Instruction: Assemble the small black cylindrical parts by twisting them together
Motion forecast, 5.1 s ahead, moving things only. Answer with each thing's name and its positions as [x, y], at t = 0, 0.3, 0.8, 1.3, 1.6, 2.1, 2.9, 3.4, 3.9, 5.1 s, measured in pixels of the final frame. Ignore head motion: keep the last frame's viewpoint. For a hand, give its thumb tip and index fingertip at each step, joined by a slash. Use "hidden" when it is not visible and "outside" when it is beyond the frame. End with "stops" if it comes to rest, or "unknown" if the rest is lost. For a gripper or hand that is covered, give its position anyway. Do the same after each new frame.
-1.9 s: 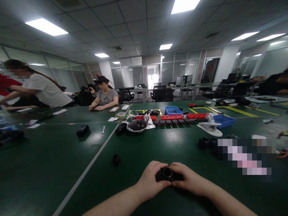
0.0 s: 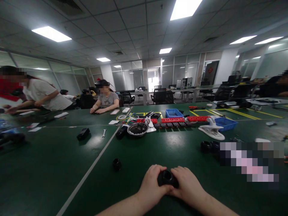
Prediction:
right hand: [167, 191]/[170, 179] [171, 191]/[169, 179] [170, 194]/[173, 184] [175, 189]/[170, 182] [168, 195]/[171, 180] [172, 193]/[171, 179] [165, 192]/[173, 181] [170, 198]/[173, 183] [175, 195]/[171, 182] [166, 201]/[170, 180]

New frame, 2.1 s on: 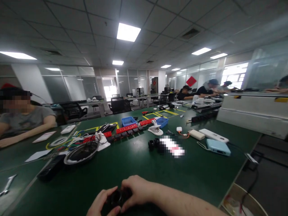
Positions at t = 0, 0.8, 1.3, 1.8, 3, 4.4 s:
right hand: [121, 213]/[121, 195] outside/[123, 196] outside/[122, 199] [123, 213]/[121, 199] outside/[120, 197] outside/[122, 201]

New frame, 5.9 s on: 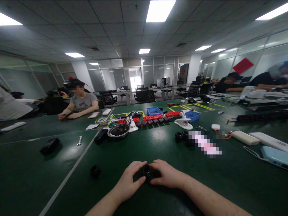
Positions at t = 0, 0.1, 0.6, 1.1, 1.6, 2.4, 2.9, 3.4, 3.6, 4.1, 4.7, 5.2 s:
left hand: [145, 177]/[147, 162] [146, 178]/[148, 165] [146, 177]/[146, 164] [148, 183]/[147, 171] [150, 180]/[148, 171] [148, 178]/[149, 164] [148, 175]/[146, 166] [147, 179]/[149, 165] [147, 178]/[148, 166] [147, 179]/[148, 162] [148, 178]/[148, 165] [148, 181]/[149, 167]
right hand: [153, 185]/[150, 173] [153, 184]/[153, 175] [149, 186]/[150, 170] [149, 189]/[152, 174] [153, 190]/[147, 174] [152, 190]/[148, 172] [146, 182]/[152, 171] [153, 183]/[151, 174] [148, 183]/[153, 173] [152, 183]/[149, 171] [146, 184]/[151, 170] [153, 185]/[151, 174]

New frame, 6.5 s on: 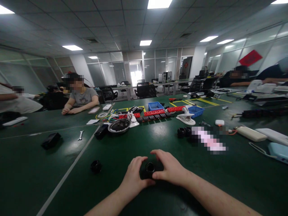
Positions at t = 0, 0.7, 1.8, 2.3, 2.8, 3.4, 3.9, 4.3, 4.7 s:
black threaded cylindrical fitting: [150, 169] [143, 164] [164, 179] [191, 161] [186, 140] stops
black ring nut: [150, 169] [159, 154] [156, 160] [156, 160] [156, 160] [158, 159] [193, 134] [189, 137] [186, 137]
left hand: [153, 183]/[148, 160] [147, 170]/[142, 159] [141, 178]/[143, 176] [146, 181]/[146, 173] [146, 178]/[146, 172] [143, 166]/[144, 171] [148, 174]/[143, 156] [148, 174]/[144, 157] unknown
right hand: [150, 179]/[150, 154] [156, 159]/[159, 150] [162, 190]/[163, 177] [192, 165]/[196, 168] [184, 149]/[189, 158] [155, 164]/[156, 157] [190, 135]/[195, 131] [187, 141]/[186, 134] [185, 138]/[184, 133]

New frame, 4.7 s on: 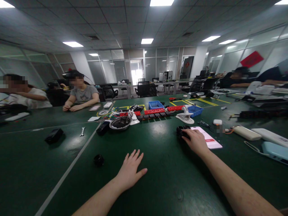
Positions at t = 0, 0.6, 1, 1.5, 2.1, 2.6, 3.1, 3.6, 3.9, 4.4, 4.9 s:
black cylindrical fitting with nut: [99, 160] [99, 160] [99, 160] [99, 160] [99, 160] [99, 160] [99, 160] [99, 160] [108, 155] [148, 146] [149, 145]
right hand: [184, 136]/[183, 131] [184, 137]/[184, 131] [184, 136]/[184, 129] [183, 137]/[183, 130] [186, 134]/[186, 127] [184, 133]/[184, 130] [166, 148]/[174, 156] [169, 145]/[169, 147] [168, 145]/[169, 146] [168, 145]/[172, 155] [158, 148]/[152, 143]

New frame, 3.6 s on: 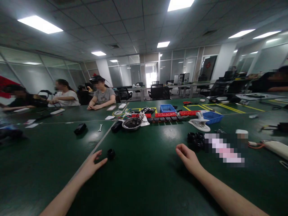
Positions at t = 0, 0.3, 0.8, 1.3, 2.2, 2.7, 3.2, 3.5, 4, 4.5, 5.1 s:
black cylindrical fitting with nut: [111, 154] [119, 150] [156, 148] [157, 147] [158, 149] stops
left hand: [106, 157]/[102, 150] [126, 151]/[122, 150] [162, 156]/[157, 143] [159, 150]/[161, 144] [159, 153]/[161, 146] [157, 156]/[159, 148] [158, 154]/[157, 149] [157, 153]/[157, 145] stops
right hand: [176, 150]/[177, 152] [176, 150]/[177, 151] [176, 150]/[180, 161] [166, 152]/[160, 146] [160, 157]/[160, 152] [159, 159]/[159, 155] [157, 158]/[161, 154] [156, 156]/[159, 149] [159, 158]/[160, 153] [158, 157]/[155, 150] [156, 156]/[158, 151]

